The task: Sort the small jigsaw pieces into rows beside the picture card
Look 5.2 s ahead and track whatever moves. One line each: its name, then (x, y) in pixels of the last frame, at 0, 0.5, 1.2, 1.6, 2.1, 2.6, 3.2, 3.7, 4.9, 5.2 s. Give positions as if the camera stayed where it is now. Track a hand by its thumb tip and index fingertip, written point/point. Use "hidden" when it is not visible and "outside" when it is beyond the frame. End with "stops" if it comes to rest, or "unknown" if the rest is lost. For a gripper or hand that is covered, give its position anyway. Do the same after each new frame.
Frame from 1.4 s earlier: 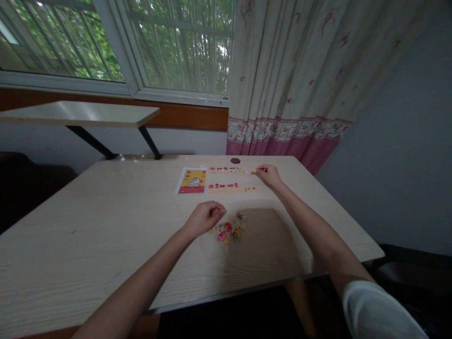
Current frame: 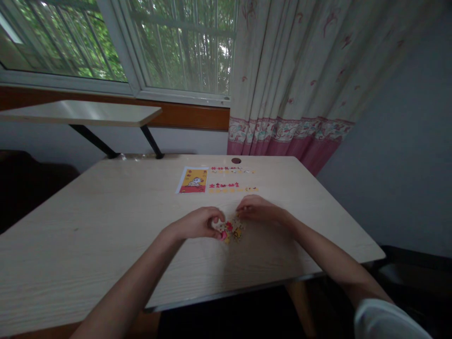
pale yellow jigsaw piece: hidden hidden hidden hidden (237, 210) (231, 208) (236, 202) (243, 192) (258, 171) (258, 172)
left hand: (222, 236)/(224, 226) (219, 216)/(224, 217) (208, 222)/(222, 215) (213, 221)/(220, 219) (217, 210)/(216, 211) (226, 210)/(227, 213) (224, 209)/(225, 210) (220, 213)/(222, 214) (219, 211)/(221, 213) (220, 220)/(225, 218)
right hand: (240, 216)/(238, 213) (240, 219)/(237, 218) (235, 219)/(233, 216) (236, 217)/(234, 216) (238, 208)/(240, 209) (235, 206)/(235, 210) (240, 202)/(240, 203) (248, 193)/(247, 193) (261, 172)/(259, 171) (260, 171)/(258, 170)

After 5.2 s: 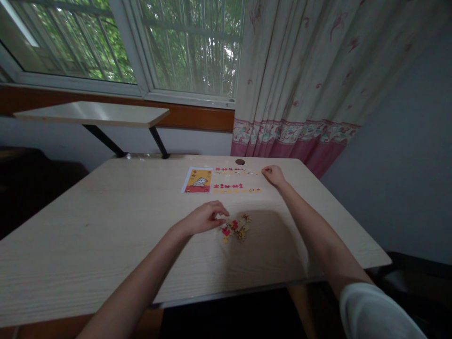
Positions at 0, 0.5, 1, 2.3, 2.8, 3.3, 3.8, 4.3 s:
red jigsaw piece: hidden (226, 212) (234, 206) (252, 189) (250, 184) (246, 185) stops
left hand: (224, 220)/(229, 218) (228, 213)/(230, 214) (232, 206)/(232, 209) (214, 205)/(215, 206) (209, 209)/(208, 212) (211, 222)/(212, 222) stops
right hand: (263, 172)/(262, 172) (242, 204)/(241, 205) (236, 209)/(236, 210) (254, 192)/(253, 189) (251, 186)/(251, 184) (249, 186)/(249, 184) (248, 185)/(248, 185) (260, 189)/(259, 188)

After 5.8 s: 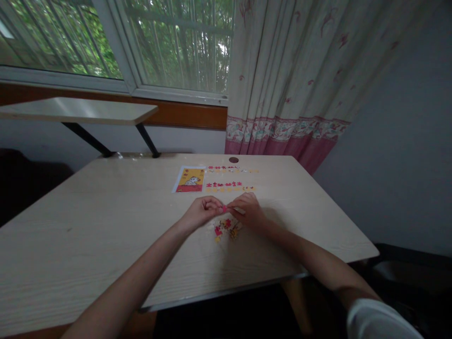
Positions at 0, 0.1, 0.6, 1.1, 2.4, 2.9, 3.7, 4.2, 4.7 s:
red jigsaw piece: (225, 208) (225, 208) (249, 184) (249, 183) (245, 184) stops
left hand: (225, 210)/(221, 209) (225, 210)/(221, 210) (207, 206)/(207, 208) (208, 207)/(206, 210) (212, 221)/(210, 219) (211, 234)/(212, 224) (203, 212)/(209, 209) (201, 216)/(210, 216) (199, 219)/(209, 215)
right hand: (228, 210)/(228, 208) (228, 210)/(228, 208) (253, 184)/(252, 184) (254, 184)/(253, 183) (239, 197)/(239, 198) (237, 207)/(237, 208) (232, 233)/(230, 222) (232, 224)/(231, 219) (234, 218)/(233, 216)

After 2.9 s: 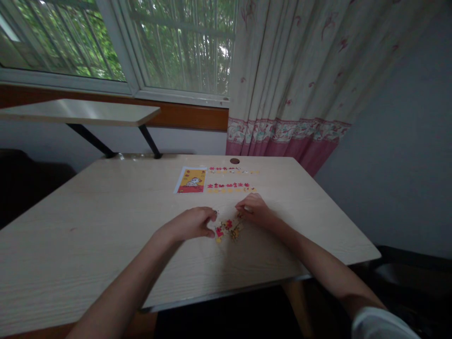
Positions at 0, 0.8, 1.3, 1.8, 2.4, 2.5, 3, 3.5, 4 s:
yellow jigsaw piece with red patch: hidden (207, 216) (207, 216) (204, 217) (206, 217) (211, 212) (226, 217) (227, 216) (245, 195)
red jigsaw piece: (229, 224) (229, 223) (230, 221) (230, 217) stops
left hand: (212, 235)/(213, 225) (204, 212)/(210, 209) (203, 216)/(211, 217) (200, 220)/(210, 216) (205, 218)/(210, 219) (212, 216)/(216, 213) (224, 219)/(226, 208) (224, 218)/(222, 221) (204, 207)/(204, 211)
right hand: (238, 208)/(238, 209) (233, 234)/(231, 223) (233, 225)/(232, 220) (235, 219)/(234, 217) (236, 215)/(235, 214) (235, 215)/(233, 213) (228, 222)/(227, 215) (229, 221)/(228, 212) (244, 201)/(245, 195)

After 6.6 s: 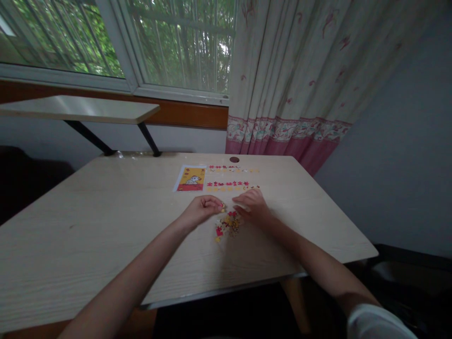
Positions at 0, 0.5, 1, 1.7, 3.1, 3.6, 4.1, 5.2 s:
yellow jigsaw piece with red spot: (224, 207) (228, 210) (248, 188) (248, 189) (263, 187) stops
white jigsaw piece with black lines: (215, 211) (215, 211) (215, 211) (215, 211) (215, 211) (215, 210) (223, 209) (248, 187)
left hand: (223, 209)/(222, 207) (227, 211)/(225, 209) (212, 208)/(213, 208) (212, 209)/(214, 210) (210, 209)/(213, 207) (215, 213)/(216, 210) (223, 207)/(224, 206) (215, 209)/(217, 212)
right hand: (235, 207)/(234, 201) (230, 214)/(229, 208) (251, 192)/(251, 187) (252, 192)/(251, 186) (265, 189)/(263, 187) (257, 191)/(255, 190) (233, 213)/(228, 208) (253, 188)/(252, 187)

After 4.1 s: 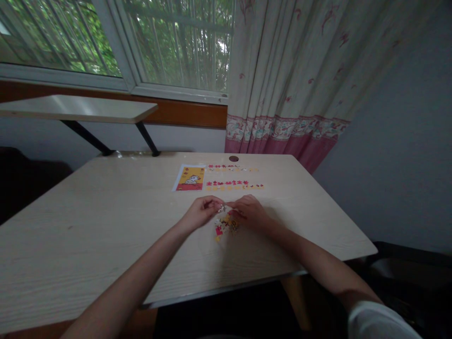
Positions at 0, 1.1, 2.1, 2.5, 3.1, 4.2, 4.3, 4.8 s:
white jigsaw piece with black lines: (222, 208) (247, 186) (268, 171) (265, 170) stops
left hand: (222, 206)/(223, 205) (215, 208)/(216, 211) (214, 208)/(216, 211) (214, 208)/(216, 211) (214, 208)/(216, 211) (225, 214)/(227, 217) (226, 213)/(227, 215) (224, 208)/(225, 211)
right hand: (232, 212)/(227, 207) (253, 187)/(251, 186) (271, 170)/(272, 170) (266, 171)/(265, 171) (263, 169)/(263, 168) (231, 215)/(229, 210) (232, 214)/(230, 209) (233, 209)/(231, 204)

